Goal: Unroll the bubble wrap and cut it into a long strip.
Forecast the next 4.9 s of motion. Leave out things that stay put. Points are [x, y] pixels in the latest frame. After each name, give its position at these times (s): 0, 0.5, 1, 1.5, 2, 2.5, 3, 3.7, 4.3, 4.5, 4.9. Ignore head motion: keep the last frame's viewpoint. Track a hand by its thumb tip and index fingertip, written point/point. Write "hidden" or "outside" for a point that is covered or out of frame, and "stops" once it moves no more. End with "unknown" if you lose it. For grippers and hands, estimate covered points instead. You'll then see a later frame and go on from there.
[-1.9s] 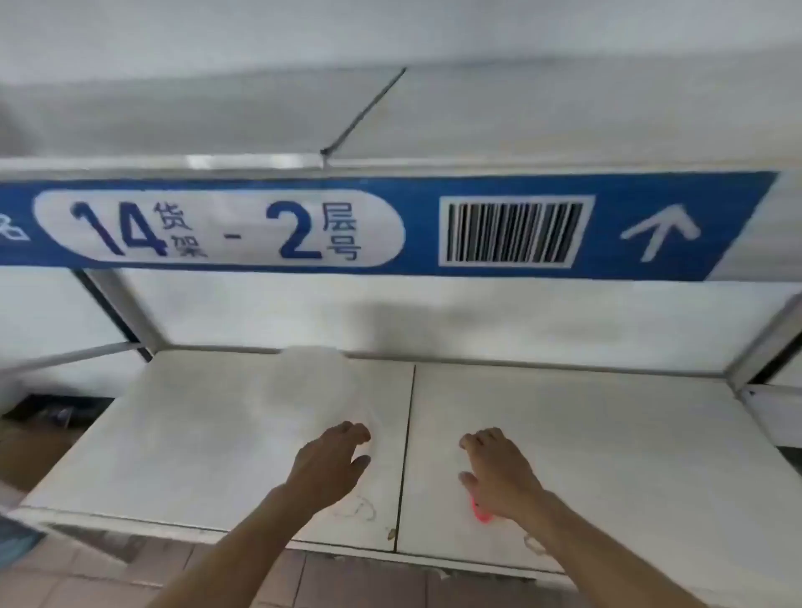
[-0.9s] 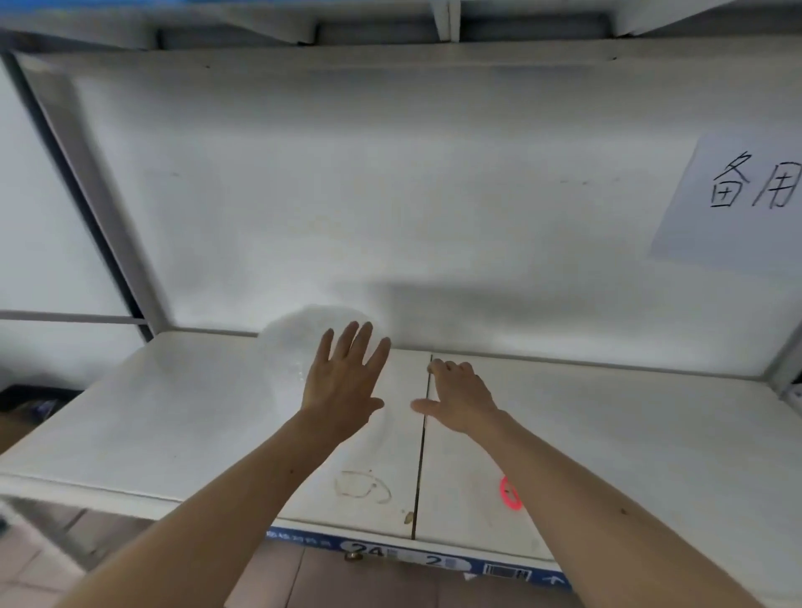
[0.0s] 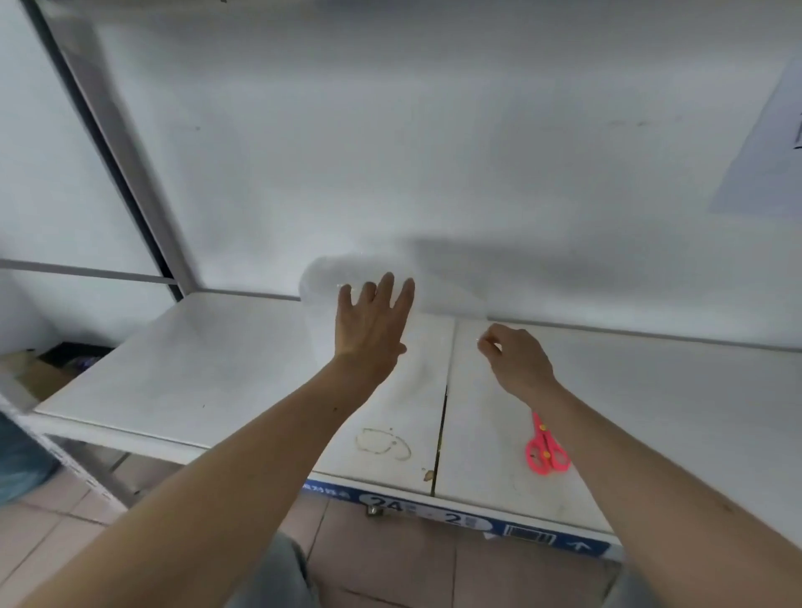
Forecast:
roll of clear bubble wrap: [336, 332] [361, 326] [365, 327] [363, 325] stops
pink scissors: [544, 445] [544, 445] [544, 445] [544, 445] [544, 445] [542, 436] [539, 436] [514, 422] [507, 412] stops
left hand: [404, 341]/[407, 272] [450, 365]/[456, 309] [477, 372]/[441, 368] [480, 363]/[481, 373] [492, 372]/[482, 370] [495, 371]/[484, 372] [489, 374]/[481, 379] [490, 368]/[499, 377] [493, 365]/[499, 374] [489, 363]/[500, 371] [494, 363]/[492, 357]
right hand: [486, 340]/[483, 350] [520, 352]/[513, 360] [496, 311]/[488, 329] [522, 292]/[510, 311] [553, 340]/[535, 375] [525, 438]/[554, 452] [529, 455]/[560, 455] [514, 433]/[528, 444] [501, 430]/[521, 445] [498, 429]/[503, 447] [495, 415]/[501, 458]

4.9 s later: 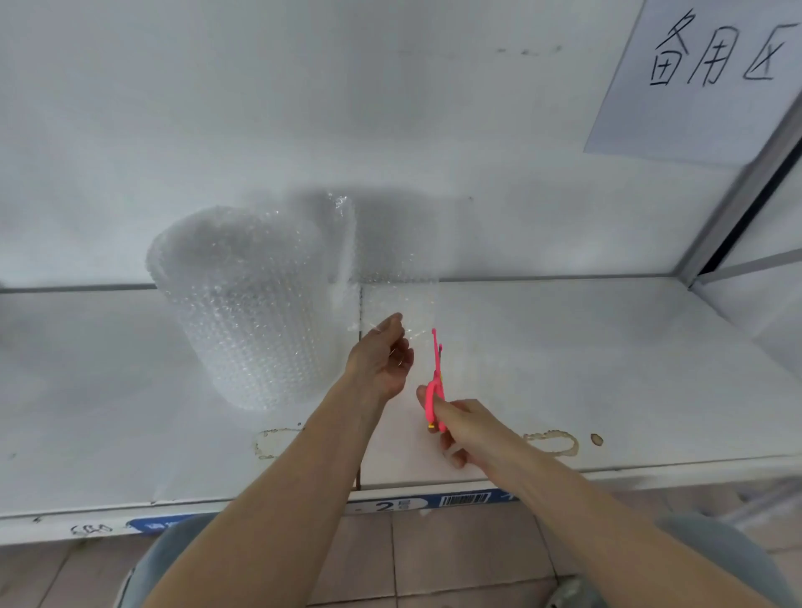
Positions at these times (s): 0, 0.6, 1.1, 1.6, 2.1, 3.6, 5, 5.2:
pink scissors: [436, 382] [422, 361] [417, 362] [420, 359] [418, 359] [416, 356] [416, 352] [413, 349]
left hand: [407, 326]/[404, 320] [416, 335]/[411, 333] [411, 325]/[408, 333] [416, 331]/[412, 337] [418, 331]/[411, 338] [411, 325]/[412, 334] [409, 317]/[411, 324] [406, 316]/[408, 323]
right hand: [416, 383]/[428, 428] [407, 359]/[399, 398] [400, 361]/[394, 398] [405, 359]/[397, 396] [402, 358]/[396, 397] [400, 356]/[392, 396] [400, 357]/[393, 390] [396, 353]/[390, 386]

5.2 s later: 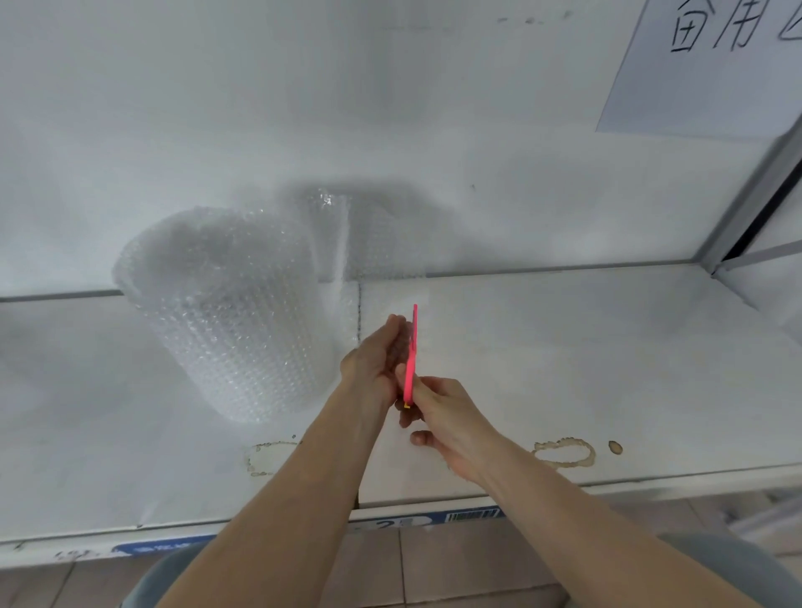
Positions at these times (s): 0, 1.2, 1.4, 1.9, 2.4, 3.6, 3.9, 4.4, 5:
pink scissors: [411, 357] [410, 341] [409, 339] [410, 324] [415, 322] [420, 318] [423, 313] stops
left hand: [404, 318]/[407, 326] [409, 312]/[408, 316] [410, 312]/[407, 320] [415, 313]/[408, 327] [419, 313]/[412, 325] [410, 294]/[414, 312] [417, 305]/[413, 314] [414, 308]/[410, 315] [417, 301]/[412, 311]
right hand: [393, 362]/[388, 396] [394, 341]/[385, 378] [393, 337]/[383, 376] [394, 322]/[381, 360] [398, 321]/[386, 358] [402, 319]/[398, 355] [405, 314]/[398, 349] stops

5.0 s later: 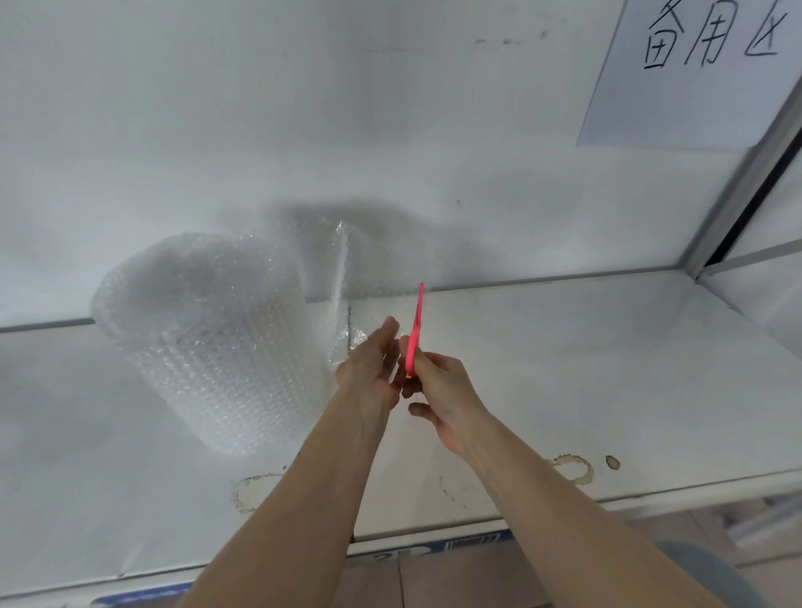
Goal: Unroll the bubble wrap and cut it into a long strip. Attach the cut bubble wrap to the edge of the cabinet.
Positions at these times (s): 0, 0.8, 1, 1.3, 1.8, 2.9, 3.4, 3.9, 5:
pink scissors: [415, 332] [418, 319] [419, 314] [421, 313] [429, 305] [444, 309] [465, 347] [495, 433] [486, 441]
strip of clear bubble wrap: hidden hidden hidden hidden hidden hidden [406, 380] [438, 363] [472, 340]
left hand: [407, 321]/[402, 330] [404, 326]/[399, 329] [405, 327]/[401, 331] [406, 328]/[398, 330] [408, 329]/[397, 327] [409, 328]/[399, 330] [416, 336]/[407, 360] [453, 337]/[438, 339] [466, 335]/[469, 334]
right hand: [399, 334]/[393, 368] [400, 319]/[394, 352] [402, 314]/[391, 348] [403, 313]/[399, 347] [410, 300]/[408, 337] [429, 304]/[425, 339] [454, 362]/[472, 388] [516, 454]/[521, 443] [481, 321]/[506, 324]

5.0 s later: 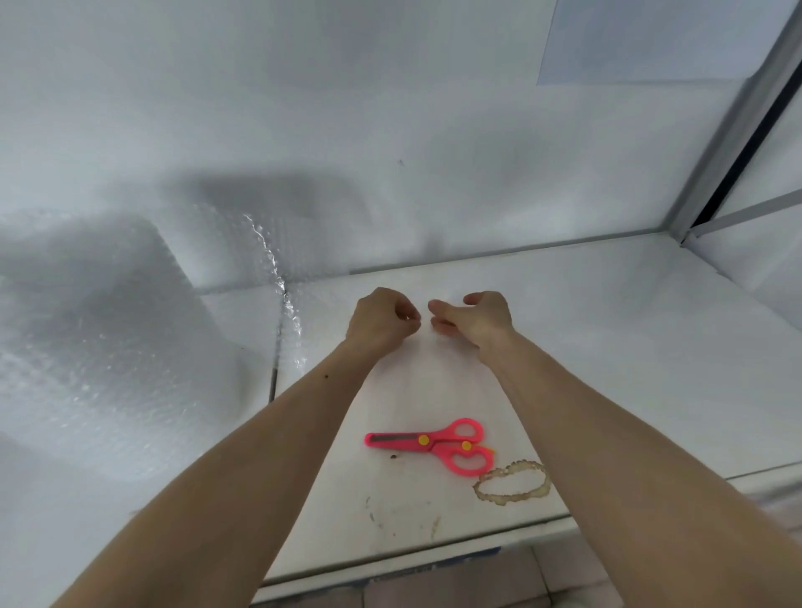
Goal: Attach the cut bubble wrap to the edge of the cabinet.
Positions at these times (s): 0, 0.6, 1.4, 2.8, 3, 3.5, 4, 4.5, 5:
strip of clear bubble wrap: [421, 326] [418, 345] [429, 338] [616, 261] [629, 249] [627, 247] [625, 242] hidden hidden
left hand: [413, 320]/[417, 318] [408, 319]/[412, 324] [432, 326]/[414, 314] [594, 255]/[594, 256] [604, 251]/[603, 249] [600, 244]/[599, 242] [585, 241]/[587, 239] [501, 307]/[482, 273] [361, 429]/[335, 369]
right hand: [429, 304]/[463, 304] [437, 326]/[440, 299] [457, 313]/[461, 296] [632, 258]/[646, 250] [645, 244]/[656, 240] [657, 238]/[655, 235] [671, 238]/[669, 235] [560, 313]/[574, 282] [443, 427]/[458, 373]

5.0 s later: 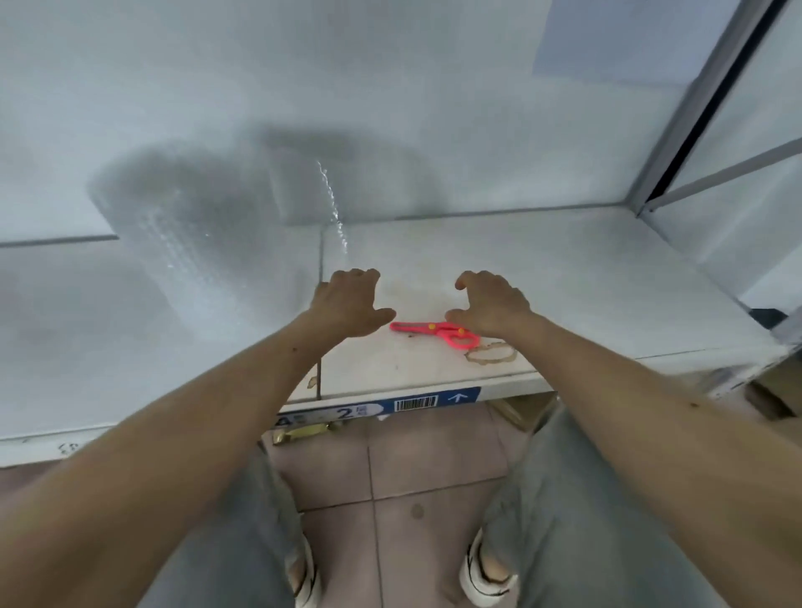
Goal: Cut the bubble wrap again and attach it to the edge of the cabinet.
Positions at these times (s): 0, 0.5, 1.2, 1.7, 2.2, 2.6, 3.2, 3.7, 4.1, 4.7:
roll of clear bubble wrap: [200, 244] [200, 244] [200, 244] [200, 244] [177, 200] [179, 195] [197, 245] [195, 243] [194, 244] [188, 243]
pink scissors: [439, 330] [435, 327] [419, 323] [416, 314] [433, 252] [424, 239] [424, 235] [428, 243] [431, 273] [401, 281]
left hand: [392, 309]/[373, 273] [356, 269]/[319, 274] [356, 231]/[354, 254] [379, 185]/[369, 129] [371, 171]/[377, 178] [376, 189]/[372, 192] [375, 242]/[326, 254] [375, 252]/[369, 259] [386, 244]/[380, 248] [391, 248]/[388, 251]
right hand: [447, 313]/[459, 283] [431, 337]/[448, 313] [426, 334]/[430, 326] [423, 325]/[439, 323] [423, 272]/[440, 261] [407, 261]/[431, 249] [403, 257]/[426, 244] [408, 260]/[419, 262] [412, 274]/[409, 304] [385, 278]/[387, 319]

